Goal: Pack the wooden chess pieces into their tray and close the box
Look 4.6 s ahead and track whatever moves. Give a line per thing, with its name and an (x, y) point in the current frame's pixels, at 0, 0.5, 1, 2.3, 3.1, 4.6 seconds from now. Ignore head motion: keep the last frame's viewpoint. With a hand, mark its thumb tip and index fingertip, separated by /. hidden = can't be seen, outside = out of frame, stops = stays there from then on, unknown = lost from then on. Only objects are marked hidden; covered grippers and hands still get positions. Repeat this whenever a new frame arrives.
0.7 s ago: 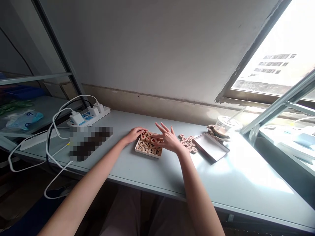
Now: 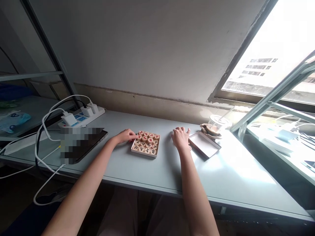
round wooden chess piece: (174, 134) (167, 130) (159, 139) (156, 134) stops
round wooden chess piece: hidden hidden hidden (173, 136) (154, 131) hidden
left hand: (139, 137)/(130, 141) (137, 142)/(133, 146) (139, 139)/(133, 141) (138, 133)/(138, 135) (140, 133)/(134, 138) (138, 133)/(135, 139)
right hand: (174, 134)/(173, 134) (167, 130)/(166, 130) (158, 141)/(157, 141) (173, 135)/(171, 135) (155, 130)/(152, 129) (145, 138)/(145, 133)

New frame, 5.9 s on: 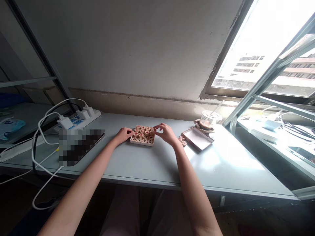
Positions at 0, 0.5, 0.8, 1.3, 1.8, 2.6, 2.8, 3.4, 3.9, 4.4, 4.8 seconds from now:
round wooden chess piece: (155, 130) (147, 136) stops
round wooden chess piece: hidden hidden hidden (174, 140) (155, 131) (153, 135) stops
left hand: (134, 132)/(132, 137) (134, 132)/(131, 137) (134, 132)/(131, 137) (134, 132)/(131, 137) (133, 132)/(133, 138) (134, 132)/(131, 137) (133, 132)/(131, 138) (97, 131)/(103, 131) (85, 142)/(92, 134) (88, 142)/(94, 135) (80, 135)/(89, 130)
right hand: (154, 130)/(154, 129) (146, 136)/(147, 133) (150, 133)/(150, 134) (172, 139)/(170, 137) (153, 131)/(154, 131) (152, 134)/(152, 132) (151, 135)/(151, 133) (151, 132)/(152, 129) (150, 130)/(150, 128) stops

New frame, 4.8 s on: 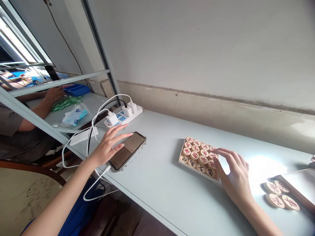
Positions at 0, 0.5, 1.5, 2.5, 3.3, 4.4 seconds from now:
round wooden chess piece: (275, 201) (275, 197) (196, 161) (187, 160) stops
round wooden chess piece: (273, 188) (273, 188) (273, 188) hidden (275, 191) (208, 163)
left hand: (125, 144)/(132, 135) (183, 156)/(172, 161) (181, 150)/(176, 157) (189, 157)/(177, 159) (184, 155)/(178, 162) (124, 158)/(107, 140)
right hand: (215, 159)/(212, 153) (275, 200)/(264, 187) (195, 165)/(191, 160) (235, 166)/(231, 160) (283, 195)/(268, 185) (208, 173)/(205, 166)

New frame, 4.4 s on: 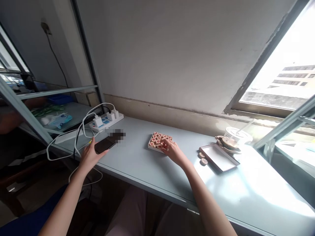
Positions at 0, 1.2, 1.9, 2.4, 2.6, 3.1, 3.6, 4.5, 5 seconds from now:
black smartphone: (108, 142) (109, 132) (107, 134) stops
round wooden chess piece: (163, 144) (157, 145) stops
round wooden chess piece: (204, 161) (204, 161) (203, 159) (202, 158) (201, 157) (170, 148) (166, 146) (161, 146) (161, 146)
left hand: (107, 147)/(94, 135) (119, 131)/(119, 125) (123, 126)/(125, 121) (150, 129)/(152, 130) (149, 130)/(153, 130) (152, 132)/(156, 133) stops
right hand: (162, 147)/(161, 144) (170, 141)/(166, 142) (192, 155)/(191, 152) (204, 162)/(199, 159) (199, 161)/(198, 159) (169, 146)/(169, 146) (164, 146)/(163, 145) (169, 144)/(167, 145) (198, 152)/(195, 153)

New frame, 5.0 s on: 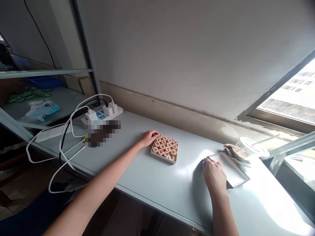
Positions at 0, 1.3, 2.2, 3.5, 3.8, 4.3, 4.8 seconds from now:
printed cardboard box lid: (230, 170) (230, 170) (230, 170) (166, 146) stops
round wooden chess piece: (205, 163) (177, 155) (173, 157) hidden hidden hidden hidden
right hand: (207, 164)/(203, 163) (176, 156)/(175, 155) (175, 157)/(172, 150) (176, 148)/(180, 140) (170, 149)/(175, 140) (183, 144)/(184, 138) (186, 145)/(185, 139)

